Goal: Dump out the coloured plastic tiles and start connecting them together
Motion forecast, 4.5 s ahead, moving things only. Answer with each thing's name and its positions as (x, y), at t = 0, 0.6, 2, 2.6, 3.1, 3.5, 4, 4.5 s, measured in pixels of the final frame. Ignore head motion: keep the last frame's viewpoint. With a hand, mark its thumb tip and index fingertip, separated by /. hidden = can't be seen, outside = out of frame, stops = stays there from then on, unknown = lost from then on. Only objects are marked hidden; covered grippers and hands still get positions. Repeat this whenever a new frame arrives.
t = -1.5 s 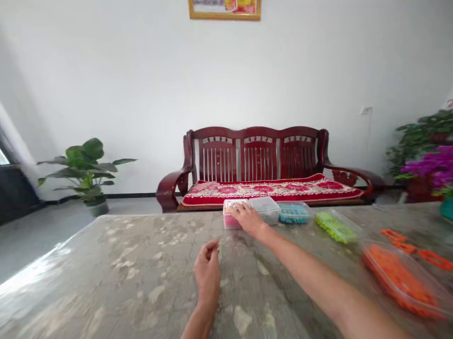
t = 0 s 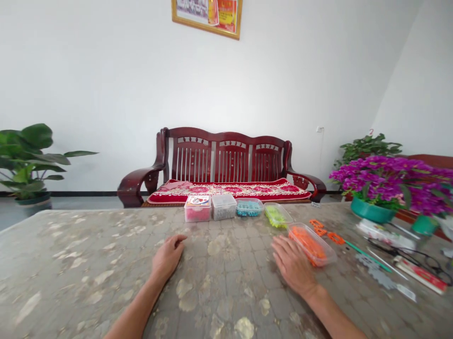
clear plastic container (orange tile box): (311, 245) (311, 245) (311, 245) (311, 245) (299, 249) (220, 247) (203, 249) (203, 247)
clear plastic lid (orange tile box): (312, 240) (312, 240) (312, 240) (312, 240) (299, 244) (220, 242) (202, 244) (201, 242)
orange plastic tiles: (308, 245) (308, 245) (308, 245) (308, 245) (294, 247) (216, 245) (202, 248) (201, 246)
left hand: (179, 245)/(185, 240) (185, 254)/(185, 242) (182, 259)/(183, 246) (184, 261)/(185, 246) (184, 261)/(186, 247) (196, 278)/(197, 239) (200, 268)/(199, 246) (202, 269)/(200, 247)
right hand: (277, 253)/(271, 245) (266, 264)/(257, 258) (266, 269)/(258, 259) (296, 253)/(290, 235) (299, 260)/(295, 257) (220, 263)/(213, 257) (213, 260)/(208, 256) (203, 268)/(199, 261)

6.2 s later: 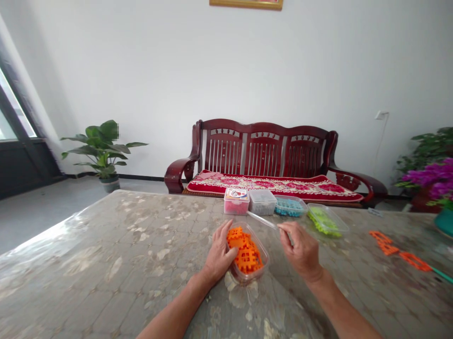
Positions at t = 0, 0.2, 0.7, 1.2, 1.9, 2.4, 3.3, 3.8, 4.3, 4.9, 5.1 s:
clear plastic container (orange tile box): (246, 256) (252, 260) (255, 262) (259, 241) (258, 229) (268, 226) (330, 220) (388, 275) (399, 267) stops
clear plastic lid (orange tile box): (266, 223) (286, 234) (306, 235) (306, 235) (306, 235) (306, 235) (306, 235) (306, 235) (308, 237) (366, 236) (388, 258)
orange plastic tiles: (244, 252) (250, 257) (252, 258) (255, 239) (252, 265) (256, 272) stops
left hand: (232, 249)/(233, 222) (232, 241)/(234, 229) (232, 237)/(237, 242) (234, 236)/(235, 228) (232, 235)/(232, 226) (227, 231)/(226, 220) (246, 261)/(253, 253) (241, 253)/(248, 246) stops
right hand: (284, 231)/(278, 229) (294, 238)/(288, 239) (277, 255)/(277, 262) (280, 239)/(270, 229) (278, 240)/(269, 233) (286, 242)/(278, 233) (346, 230)/(341, 231) (414, 277)/(413, 281) (305, 258)/(300, 248) (386, 265)/(370, 254) (412, 287)/(395, 277)

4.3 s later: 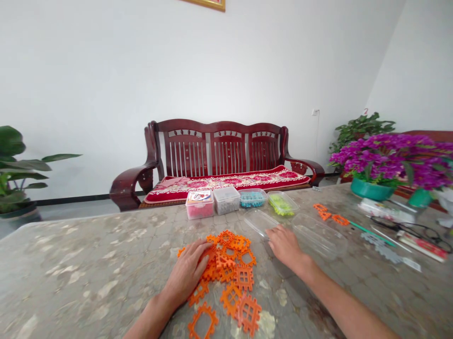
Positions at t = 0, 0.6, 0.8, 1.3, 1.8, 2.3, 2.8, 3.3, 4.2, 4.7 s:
clear plastic container (orange tile box): (316, 240) (316, 240) (316, 240) (316, 240) (316, 240) (316, 240) (316, 240) (345, 239) (348, 252) (348, 252)
clear plastic lid (orange tile box): (262, 224) (301, 212) (318, 225) (313, 225) (310, 224) (310, 224) (312, 224) (345, 233) (347, 247) (347, 247)
orange plastic tiles: (224, 269) (224, 269) (224, 269) (224, 269) (224, 269) (224, 269) (224, 269) (224, 269) (217, 263) (201, 251)
clear plastic container (green tile box): (282, 205) (282, 205) (282, 205) (282, 205) (282, 205) (282, 205) (282, 205) (282, 205) (281, 204) (272, 219)
clear plastic lid (green tile box): (284, 201) (284, 201) (284, 201) (284, 201) (284, 201) (284, 201) (284, 201) (284, 201) (281, 199) (273, 213)
lime green plastic tiles: (281, 206) (281, 206) (281, 206) (281, 206) (281, 206) (281, 206) (281, 206) (281, 206) (277, 204) (270, 218)
left hand: (206, 256)/(213, 248) (206, 255)/(213, 247) (207, 256)/(213, 247) (207, 255)/(213, 247) (207, 255)/(213, 247) (208, 255)/(214, 248) (207, 255)/(214, 248) (207, 255)/(213, 247) (235, 317)/(252, 288) (217, 279)/(225, 254)
right hand: (267, 242)/(262, 234) (319, 230)/(309, 224) (336, 241)/(327, 237) (307, 229)/(307, 214) (300, 233)/(302, 215) (297, 232)/(301, 218) (296, 232)/(298, 216) (314, 238)/(306, 234) (284, 215)/(281, 210) (277, 225)/(276, 225)

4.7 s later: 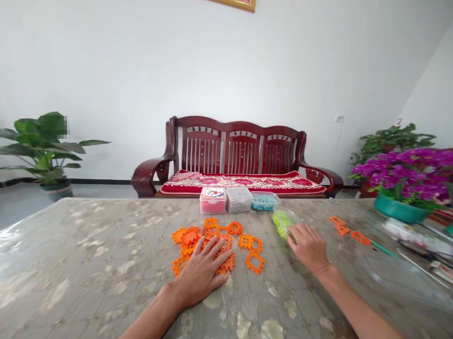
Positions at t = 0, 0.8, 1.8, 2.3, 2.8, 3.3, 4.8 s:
orange plastic tiles: (212, 247) (196, 248) (197, 252) stops
clear plastic container (green tile box): (287, 225) (244, 235) (240, 234) (239, 235) (236, 237) hidden (231, 232)
clear plastic lid (green tile box): (288, 219) (244, 231) (242, 229) (241, 228) (238, 228) (229, 237) (272, 228)
lime green plastic tiles: (283, 224) (241, 235) (237, 231) (236, 232) (232, 237) hidden (230, 229)
left hand: (225, 276)/(234, 253) (226, 269)/(234, 240) (224, 285)/(240, 246) (225, 276)/(245, 251) (230, 264)/(240, 253) unknown
right hand: (290, 232)/(289, 232) (237, 253)/(240, 257) (245, 244)/(244, 254) (245, 244)/(243, 252) (246, 242)/(242, 244) (242, 256)/(234, 252) (241, 245)/(247, 219)

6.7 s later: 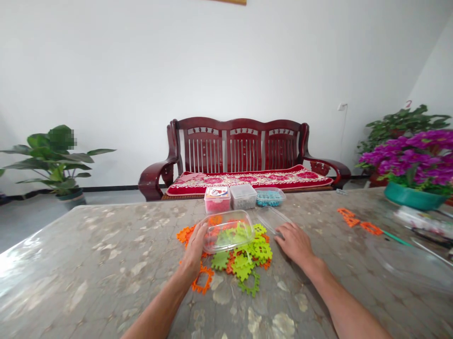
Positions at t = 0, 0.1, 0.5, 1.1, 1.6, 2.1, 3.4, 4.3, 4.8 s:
clear plastic container (green tile box): (228, 232) (229, 232) (231, 237) (230, 241) (235, 238) (238, 243) (241, 247) (237, 252) (235, 243)
clear plastic lid (green tile box): (274, 222) (274, 222) (258, 218) (232, 234) (236, 232) (239, 237) (242, 242) (237, 248) (236, 239)
left hand: (207, 223)/(209, 218) (209, 224)/(212, 221) (213, 225)/(215, 225) (214, 227)/(220, 223) (221, 236)/(223, 220) unknown
right hand: (278, 236)/(275, 235) (279, 233)/(278, 237) (280, 223)/(275, 221) (259, 249)/(252, 247) (264, 221)/(259, 212) (265, 225)/(258, 215) (268, 222)/(258, 214) (266, 229)/(255, 224) (262, 241)/(249, 244)

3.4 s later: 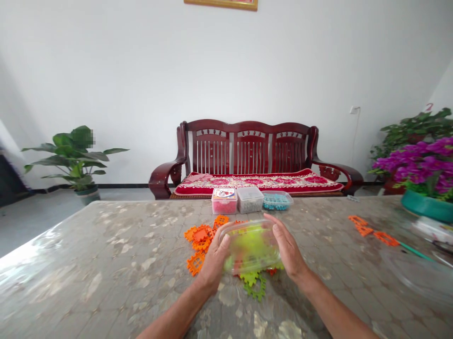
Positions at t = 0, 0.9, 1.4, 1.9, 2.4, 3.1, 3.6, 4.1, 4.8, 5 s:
clear plastic container (green tile box): (251, 248) (247, 253) (244, 244) (359, 210) outside (429, 259) (429, 259) (429, 259) (429, 259) hidden
clear plastic lid (green tile box): (251, 243) (247, 249) (244, 240) (366, 206) outside (431, 251) (431, 251) (431, 251) (431, 251) hidden
lime green plastic tiles: (251, 262) (251, 262) (251, 262) (251, 262) (251, 262) (251, 262) (251, 262) (256, 263) (259, 288) (259, 288)
clear lidded container of blue tiles: (277, 201) (277, 201) (277, 201) (277, 201) (277, 201) (277, 201) (276, 200) (277, 232) (239, 242) (232, 249)
left hand: (228, 234)/(233, 225) (221, 230)/(231, 234) (217, 227)/(226, 228) (226, 233)/(223, 229) (232, 241)/(228, 236) (232, 246)/(235, 246) (232, 248)/(236, 250) (242, 262)/(250, 258) (222, 224)/(237, 225) (216, 226)/(230, 227)
right hand: (276, 225)/(265, 217) (274, 233)/(262, 227) (270, 244)/(256, 246) (332, 224)/(323, 217) (408, 254)/(397, 247) (295, 218)/(291, 204) (285, 206)/(282, 207) (302, 238)/(289, 237) (251, 232)/(251, 236) (242, 241)/(239, 239)

